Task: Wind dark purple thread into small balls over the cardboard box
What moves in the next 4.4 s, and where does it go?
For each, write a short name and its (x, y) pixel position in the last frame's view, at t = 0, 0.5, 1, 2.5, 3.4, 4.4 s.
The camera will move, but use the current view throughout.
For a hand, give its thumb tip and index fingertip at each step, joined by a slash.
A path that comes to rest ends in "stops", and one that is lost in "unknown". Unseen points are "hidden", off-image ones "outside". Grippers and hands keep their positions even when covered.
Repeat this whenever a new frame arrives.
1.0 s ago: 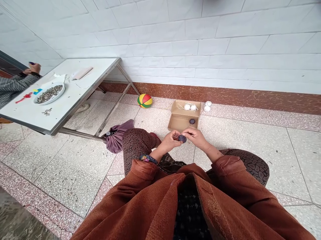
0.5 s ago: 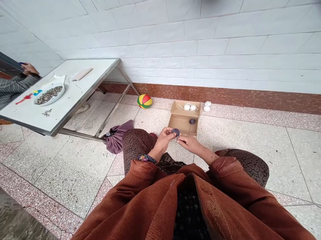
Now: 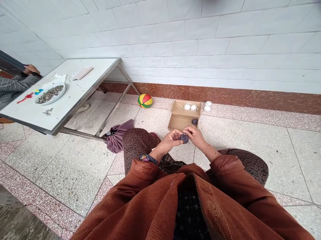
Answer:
dark purple thread ball: (184, 139) (176, 134) (178, 132) (183, 138) (176, 134) (181, 139)
left hand: (184, 143)/(181, 136) (178, 138)/(174, 132) (178, 136)/(175, 131) (184, 142)/(181, 136) (179, 135)/(178, 131) (183, 141)/(181, 132)
right hand: (183, 131)/(183, 133) (177, 142)/(177, 144) (180, 135)/(180, 138) (183, 131)/(183, 134) (177, 140)/(177, 141) (182, 134)/(182, 135)

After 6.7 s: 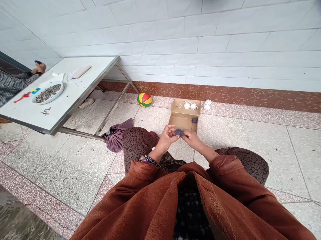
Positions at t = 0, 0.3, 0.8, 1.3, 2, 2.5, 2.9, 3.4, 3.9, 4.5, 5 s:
dark purple thread ball: (179, 133) (174, 132) (181, 134) (177, 136) (175, 132) (183, 138) (175, 132) (183, 137) (174, 132) (183, 136) (182, 135)
left hand: (181, 136)/(175, 127) (176, 136)/(171, 127) (182, 140)/(178, 127) (177, 141)/(176, 126) (177, 136)/(172, 123) (183, 144)/(182, 128) (177, 135)/(171, 124) (185, 143)/(182, 128) (177, 135)/(171, 124) (186, 141)/(181, 128) (184, 140)/(182, 130)
right hand: (180, 135)/(181, 138) (178, 140)/(177, 142) (181, 134)/(182, 137) (181, 137)/(180, 138) (178, 141)/(180, 143) (183, 130)/(184, 132) (178, 139)/(180, 141) (183, 130)/(183, 133) (178, 140)/(178, 142) (183, 129)/(184, 132) (182, 130)/(183, 133)

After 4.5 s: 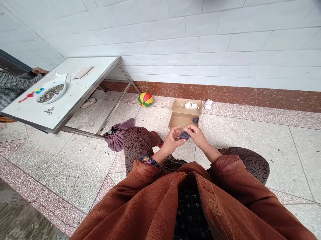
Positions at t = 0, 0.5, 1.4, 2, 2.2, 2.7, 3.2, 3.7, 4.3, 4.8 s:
dark purple thread ball: (184, 136) (183, 135) (179, 132) (177, 130) (177, 132) (180, 134) (185, 140) (179, 133) (182, 138) (175, 132)
left hand: (187, 141)/(182, 127) (185, 139)/(183, 130) (182, 135)/(181, 126) (176, 131)/(177, 127) (179, 134)/(178, 127) (183, 139)/(184, 132) (186, 143)/(185, 131) (180, 136)/(179, 129) (184, 143)/(181, 135) (178, 136)/(173, 131)
right hand: (184, 129)/(185, 131) (183, 130)/(184, 132) (183, 137)/(184, 139) (182, 137)/(181, 139) (181, 137)/(181, 139) (181, 135)/(181, 137) (182, 133)/(184, 134) (183, 133)/(183, 135) (183, 132)/(183, 133) (178, 141)/(177, 143)

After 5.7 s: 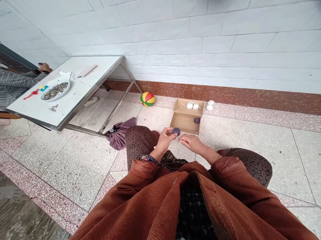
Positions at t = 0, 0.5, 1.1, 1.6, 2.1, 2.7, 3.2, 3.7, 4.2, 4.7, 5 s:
dark purple thread ball: (176, 132) (185, 138) (178, 135) (180, 133) (178, 135) (179, 133) (181, 139) (178, 134) (181, 138) (179, 135) (178, 137)
left hand: (178, 134)/(174, 130) (185, 142)/(183, 136) (183, 139)/(179, 134) (179, 135)/(178, 131) (182, 139)/(178, 134) (178, 135)/(178, 131) (183, 141)/(181, 137) (177, 133)/(177, 132) (182, 137)/(179, 136) (177, 133)/(177, 133) (180, 136)/(178, 136)
right hand: (179, 140)/(179, 142) (185, 131)/(185, 134) (181, 139)/(179, 141) (183, 134)/(182, 136) (181, 139)/(180, 141) (182, 136)/(182, 138) (182, 138)/(180, 139) (182, 138)/(182, 140) (182, 138)/(180, 140) stops

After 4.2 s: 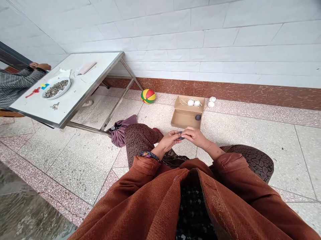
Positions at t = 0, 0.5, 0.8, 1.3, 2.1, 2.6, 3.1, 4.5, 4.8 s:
dark purple thread ball: (181, 135) (179, 132) (179, 134) (179, 131) (174, 132) (175, 131) (178, 105) (185, 101) (188, 107)
left hand: (182, 134)/(180, 133) (178, 130)/(177, 130) (180, 133)/(178, 133) (178, 130)/(177, 129) (172, 132)/(174, 128) (178, 136)/(179, 130) (177, 106)/(180, 102) (187, 102)/(183, 98) (187, 110)/(187, 100)
right hand: (182, 135)/(181, 137) (182, 136)/(182, 138) (181, 137)/(180, 138) (183, 132)/(182, 134) (178, 131)/(178, 134) (177, 134)/(176, 135) (184, 111)/(185, 115) (184, 107)/(184, 110) (190, 98)/(190, 101)

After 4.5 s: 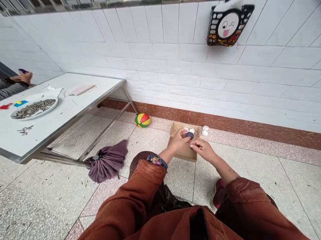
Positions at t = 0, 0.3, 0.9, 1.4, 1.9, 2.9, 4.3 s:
dark purple thread ball: (189, 136) (194, 144) (188, 139) (191, 139) (186, 138) (189, 142) (192, 144)
left hand: (192, 139)/(187, 133) (194, 148)/(192, 136) (190, 144)/(187, 132) (191, 143)/(189, 132) (188, 143)/(185, 132) (190, 146)/(189, 134) (191, 144)/(192, 136)
right hand: (191, 145)/(190, 147) (196, 135)/(195, 137) (190, 145)/(188, 146) (191, 141)/(189, 142) (188, 144)/(186, 146) (193, 140)/(191, 142) (193, 138)/(192, 141)

